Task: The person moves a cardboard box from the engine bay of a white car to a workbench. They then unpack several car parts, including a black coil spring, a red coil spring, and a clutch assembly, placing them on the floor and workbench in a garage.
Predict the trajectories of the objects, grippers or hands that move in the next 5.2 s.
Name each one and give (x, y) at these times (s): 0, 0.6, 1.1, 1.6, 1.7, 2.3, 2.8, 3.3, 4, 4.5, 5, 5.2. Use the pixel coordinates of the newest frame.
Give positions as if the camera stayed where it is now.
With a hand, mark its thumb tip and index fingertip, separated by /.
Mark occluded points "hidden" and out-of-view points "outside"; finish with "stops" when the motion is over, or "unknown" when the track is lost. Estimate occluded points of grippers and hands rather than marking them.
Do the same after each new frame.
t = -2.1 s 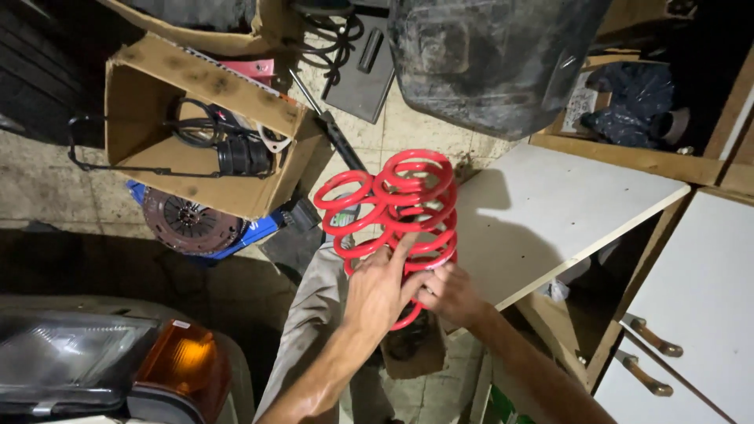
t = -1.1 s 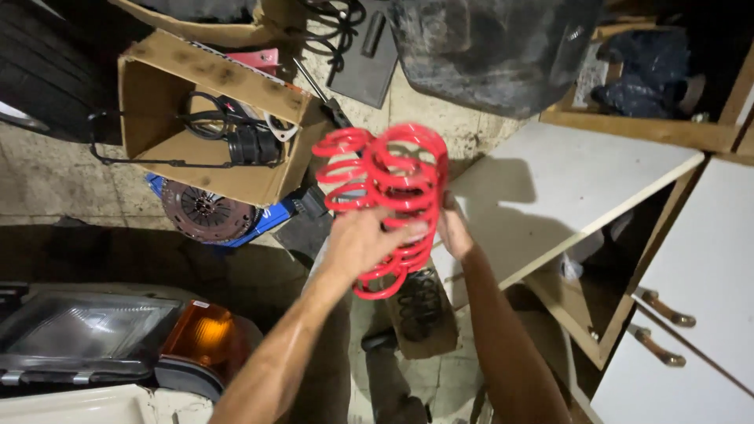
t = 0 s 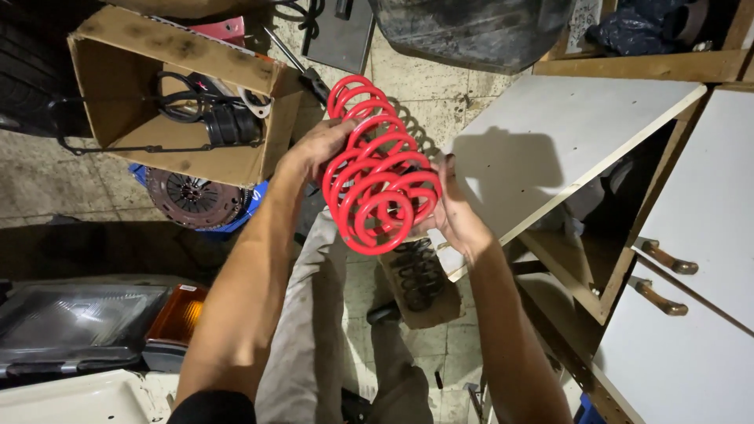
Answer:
pair of red coil springs: (375, 168) (377, 182) (381, 176) (380, 168) (378, 162) (396, 119) stops
black coil spring: (297, 12) (297, 12) (297, 12) (297, 12) (297, 12) (297, 12) (297, 12) outside outside (336, 96) (427, 330) (437, 399)
rusty black coil spring: hidden hidden hidden hidden hidden hidden hidden hidden outside (345, 72) (446, 359) outside
left hand: (368, 123)/(361, 131) (370, 133)/(362, 143) (377, 153)/(365, 140) (403, 164)/(380, 139) (405, 170)/(390, 139) (421, 130)/(399, 109) (392, 118)/(387, 113) outside (303, 5)/outside (340, 146)/(336, 126) (445, 350)/(426, 322) outside/(441, 400)
right hand: (452, 157)/(408, 160) (415, 196)/(421, 174) (419, 220)/(424, 185) (430, 207)/(442, 192) (424, 216)/(442, 201) (454, 185)/(455, 174) (416, 141)/(428, 128) (365, 103)/(372, 99) (377, 136)/(386, 127) (408, 196)/(420, 178) (473, 365)/(491, 325) (485, 415)/(493, 392)

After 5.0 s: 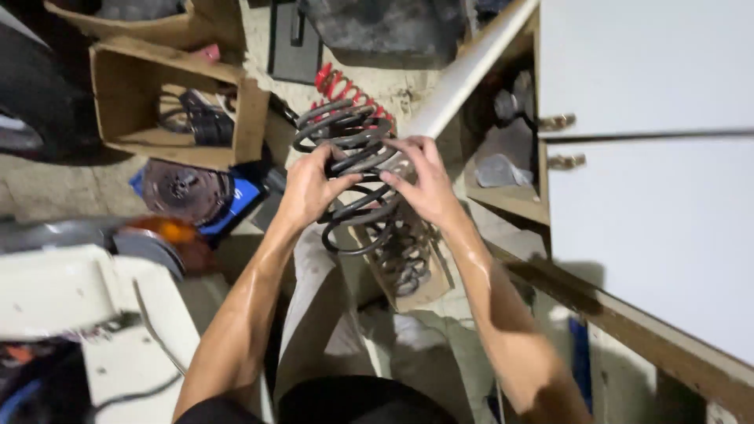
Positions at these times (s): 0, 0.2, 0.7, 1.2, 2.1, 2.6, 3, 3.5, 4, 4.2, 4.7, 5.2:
black coil spring: (344, 165) (364, 234) (338, 267) (303, 238) (336, 260) (330, 252) (373, 263) (404, 274) (403, 280) (402, 283) (417, 298) (495, 371)
rusty black coil spring: (363, 186) (381, 252) (397, 272) (476, 245) (518, 260) (518, 287) (498, 292) (506, 301) (510, 306) (512, 308) (500, 334) outside
left hand: (360, 178)/(343, 161) (381, 244)/(366, 225) (353, 285)/(342, 273) (325, 254)/(314, 245) (319, 248)/(298, 259) (309, 255)/(288, 267) (368, 261)/(343, 271) (400, 259)/(374, 271) (392, 260)/(368, 274) (393, 265)/(369, 278) (435, 298)/(400, 296) outside/(469, 409)
right hand: (381, 178)/(389, 142) (405, 231)/(407, 208) (424, 275)/(424, 265) (530, 237)/(538, 234) (594, 264)/(599, 261) (591, 274)/(592, 278) (555, 274)/(559, 273) (558, 280)/(562, 270) (566, 288)/(571, 274) (573, 293)/(578, 279) (551, 340)/(555, 331) outside

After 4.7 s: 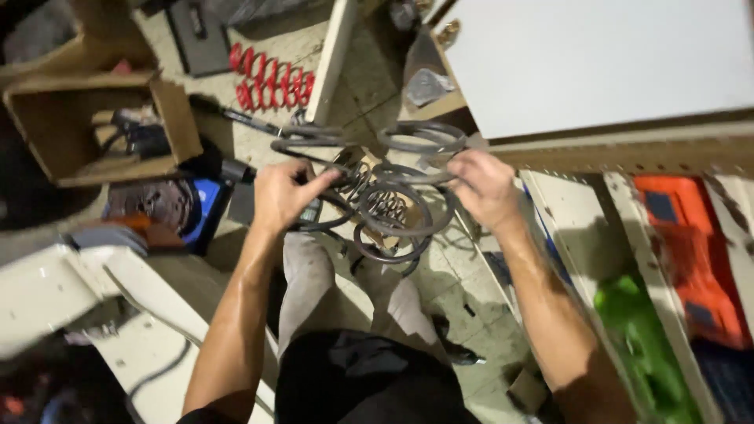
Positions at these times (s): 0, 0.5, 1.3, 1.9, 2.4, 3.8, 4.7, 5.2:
black coil spring: (316, 179) (387, 205) outside outside outside outside outside outside
rusty black coil spring: (406, 191) (428, 257) outside outside outside outside outside outside
left hand: (335, 176)/(310, 188) (394, 285)/(388, 252) outside outside outside outside outside outside
right hand: (448, 178)/(449, 169) (476, 240)/(482, 229) outside outside outside outside outside outside

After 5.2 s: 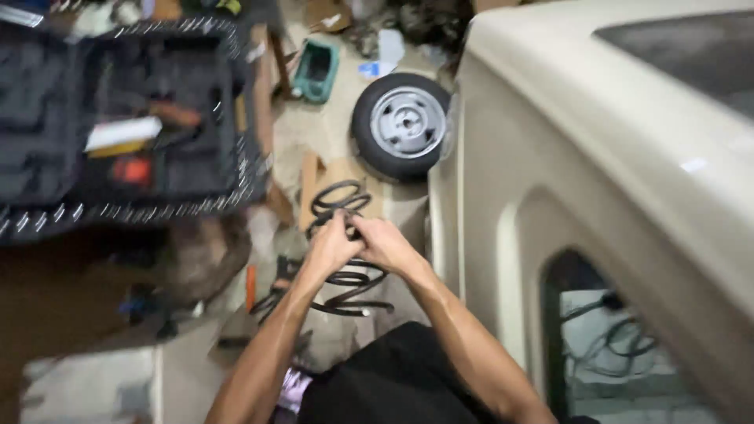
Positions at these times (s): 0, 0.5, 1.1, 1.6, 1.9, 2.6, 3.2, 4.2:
black coil spring: (342, 259) outside outside (358, 10) (361, 6) hidden hidden hidden
rusty black coil spring: (342, 218) outside outside (361, 0) outside hidden hidden hidden
left hand: (366, 241)/(349, 217) outside (370, 21)/(362, 25) (371, 40)/(374, 35) (377, 54)/(374, 55) (395, 215)/(401, 215) (340, 377)/(352, 384) outside
right hand: (350, 250)/(351, 232) (420, 36)/(430, 12) (381, 48)/(385, 55) (371, 58)/(373, 67) (367, 43)/(371, 54) (402, 223)/(410, 236) (303, 386)/(296, 400) outside

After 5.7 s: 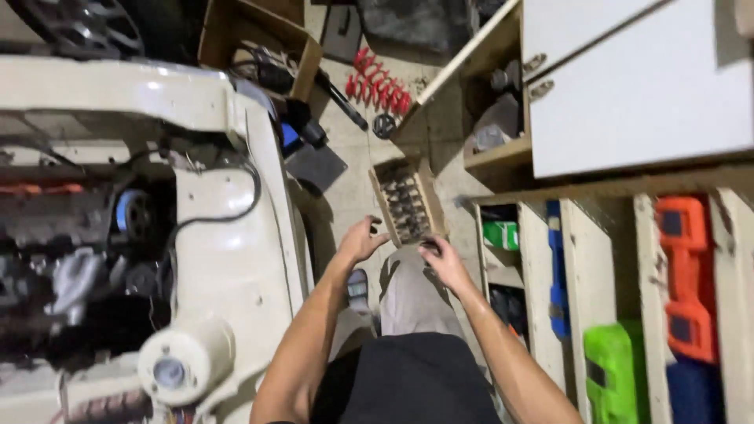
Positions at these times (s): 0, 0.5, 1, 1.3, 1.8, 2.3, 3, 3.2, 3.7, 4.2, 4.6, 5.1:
pair of red coil springs: (377, 85) (377, 85) (378, 86) (376, 78) (350, 66) (385, 146) (415, 183) (421, 173) (432, 154) (420, 189) (445, 151) (435, 141)
small narrow cardboard box of springs: (406, 203) (406, 203) (406, 203) (406, 203) (406, 203) (406, 203) (406, 203) (406, 203) (406, 203) (408, 199) (436, 155) (436, 138)
white cabinet door: (459, 61) (459, 61) (459, 61) (459, 61) (459, 61) (459, 61) (459, 61) (414, 108) (488, 144) (498, 78) stops
left hand: (392, 234)/(380, 221) (361, 89)/(349, 97) (353, 99)/(345, 108) (355, 96)/(346, 105) (308, 94)/(299, 94) (355, 138)/(345, 143) (399, 120)/(383, 110) (418, 106)/(413, 100) (487, 151)/(484, 147) (408, 153)/(389, 165) (437, 119)/(432, 120) (411, 129)/(401, 137)
right hand: (415, 249)/(422, 237) (365, 91)/(378, 99) (371, 88)/(382, 94) (380, 86)/(378, 90) (355, 96)/(359, 99) (387, 177)/(391, 183) (403, 216)/(409, 224) (401, 227)/(413, 221) (435, 230)/(442, 245) (434, 241)/(427, 247) (441, 202)/(436, 205) (439, 181)/(447, 190)

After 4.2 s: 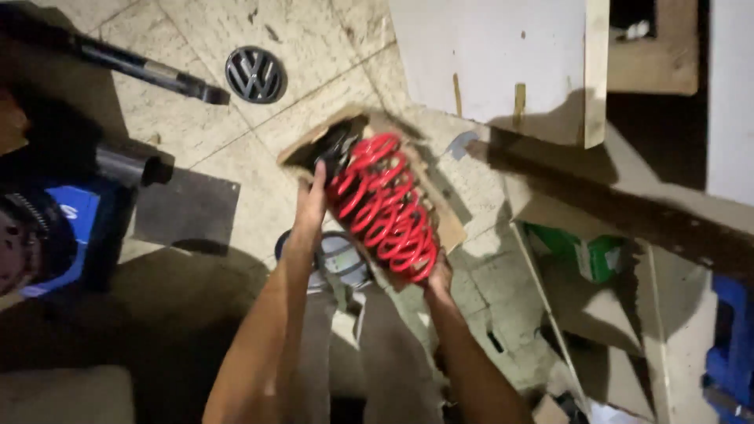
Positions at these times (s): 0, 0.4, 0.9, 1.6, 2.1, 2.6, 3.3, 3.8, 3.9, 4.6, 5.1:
pair of red coil springs: (384, 208) (404, 112) (365, 87) stops
small narrow cardboard box of springs: (372, 198) (390, 101) (375, 64) stops
large open cardboard box of car parts: (12, 124) (12, 124) (12, 124) (12, 124) (12, 124) (12, 124) (46, 52) (252, 8) (266, 9) outside outside
left hand: (325, 154)/(305, 173) (347, 49)/(341, 38) (287, 139)/(285, 138) outside outside outside outside (126, 78)/(138, 96) (158, 95)/(157, 109) (105, 71)/(139, 70) outside/(190, 23)
right hand: (443, 245)/(435, 248) (435, 190)/(427, 189) (417, 174)/(438, 174) (265, 88)/(306, 82) (172, 109)/(204, 106) outside outside (271, 7)/outside (290, 20)/outside outside outside

